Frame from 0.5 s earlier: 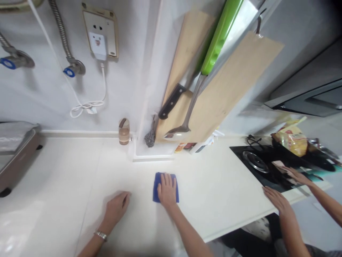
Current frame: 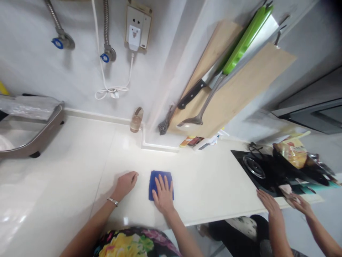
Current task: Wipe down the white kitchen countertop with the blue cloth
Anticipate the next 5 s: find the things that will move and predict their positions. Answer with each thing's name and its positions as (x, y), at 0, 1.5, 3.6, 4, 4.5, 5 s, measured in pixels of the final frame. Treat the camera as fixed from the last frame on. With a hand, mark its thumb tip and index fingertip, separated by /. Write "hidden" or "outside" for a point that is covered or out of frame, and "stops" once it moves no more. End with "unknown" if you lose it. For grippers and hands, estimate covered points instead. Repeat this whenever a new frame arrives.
blue cloth: (161, 186) (183, 188) (165, 195) (153, 207) (124, 223) (66, 218)
left hand: (135, 176)/(137, 178) (135, 176)/(137, 177) (150, 195)/(151, 193) (137, 204)/(136, 203) (93, 245)/(96, 237) outside
right hand: (154, 192)/(155, 179) (193, 197)/(197, 193) (155, 209)/(151, 205) (165, 193)/(161, 189) (145, 192)/(142, 189) (104, 177)/(106, 170)

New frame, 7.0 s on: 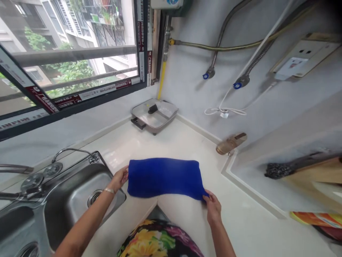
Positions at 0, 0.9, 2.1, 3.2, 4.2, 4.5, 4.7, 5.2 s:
blue cloth: (165, 178) (147, 177) (183, 196) (191, 185) outside outside outside outside
left hand: (130, 164)/(129, 164) (136, 184)/(133, 177) (151, 176)/(152, 167) (156, 177)/(154, 167) (195, 179)/(192, 169) (198, 181)/(196, 170) (199, 181)/(199, 169) (198, 178)/(194, 168)
right hand: (203, 190)/(205, 187) (156, 178)/(153, 170) (179, 190)/(180, 179) (181, 178)/(188, 170) outside outside outside outside

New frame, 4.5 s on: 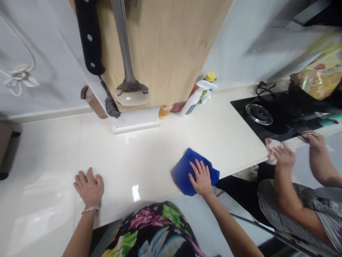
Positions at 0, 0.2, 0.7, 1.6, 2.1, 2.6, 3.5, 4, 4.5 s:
blue cloth: (194, 172) (198, 168) (201, 131) (196, 138) (175, 167) (178, 134) (178, 165) (204, 165) (207, 142)
left hand: (99, 176)/(91, 168) (99, 176)/(90, 167) (96, 174)/(89, 168) (95, 175)/(88, 169) (95, 177)/(88, 170) (94, 176)/(88, 170) (109, 164)/(104, 159) (134, 152)/(129, 145) (134, 152)/(131, 144)
right hand: (190, 174)/(191, 163) (194, 167)/(195, 156) (194, 126)/(198, 120) (189, 133)/(191, 125) (167, 164)/(166, 152) (169, 129)/(172, 121) (173, 161)/(174, 150) (200, 162)/(204, 153) (201, 135)/(205, 128)

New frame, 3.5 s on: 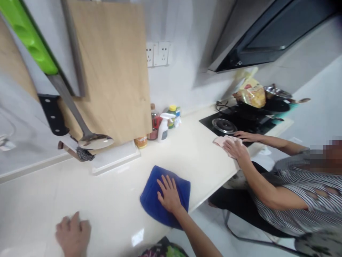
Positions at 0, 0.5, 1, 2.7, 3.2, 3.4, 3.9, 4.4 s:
blue cloth: (165, 196) (191, 189) (189, 163) (181, 190) (179, 194) (182, 191) (198, 178) (201, 168)
left hand: (90, 214)/(85, 208) (118, 191)/(113, 184) (118, 191)/(114, 183) unknown
right hand: (159, 192)/(158, 179) (187, 186)/(188, 175) (182, 157)/(184, 150) (175, 184)/(179, 173) (174, 190)/(179, 177) (175, 187)/(179, 174) (192, 174)/(194, 164) (194, 161)/(196, 153)

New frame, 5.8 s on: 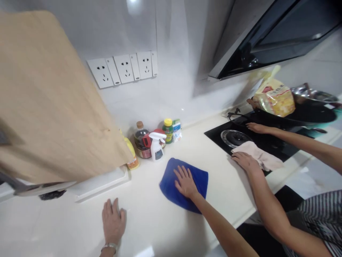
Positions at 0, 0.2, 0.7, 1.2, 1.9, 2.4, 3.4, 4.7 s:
blue cloth: (184, 184) (179, 203) (159, 210) (151, 183) (180, 226) (207, 222) (104, 256) (133, 225)
left hand: (121, 210)/(117, 199) (121, 210)/(117, 200) (110, 220)/(108, 208) stops
right hand: (176, 181)/(174, 170) (169, 201)/(168, 186) (148, 205)/(150, 189) (141, 178)/(144, 167) (173, 222)/(170, 205) (198, 216)/(201, 201) outside/(92, 241) (181, 240)/(176, 230)

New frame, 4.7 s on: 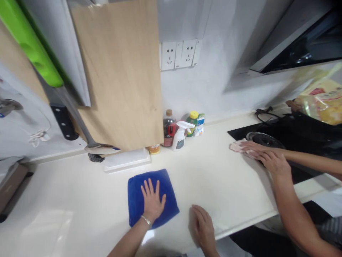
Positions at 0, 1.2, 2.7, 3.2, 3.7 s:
blue cloth: (152, 198) (168, 177) (76, 209) (89, 181) hidden
left hand: (162, 194)/(157, 180) (179, 181)/(177, 168) (88, 197)/(80, 191) (102, 175)/(101, 167) unknown
right hand: (196, 219)/(192, 210) (197, 219)/(193, 209) (200, 223)/(198, 214) unknown

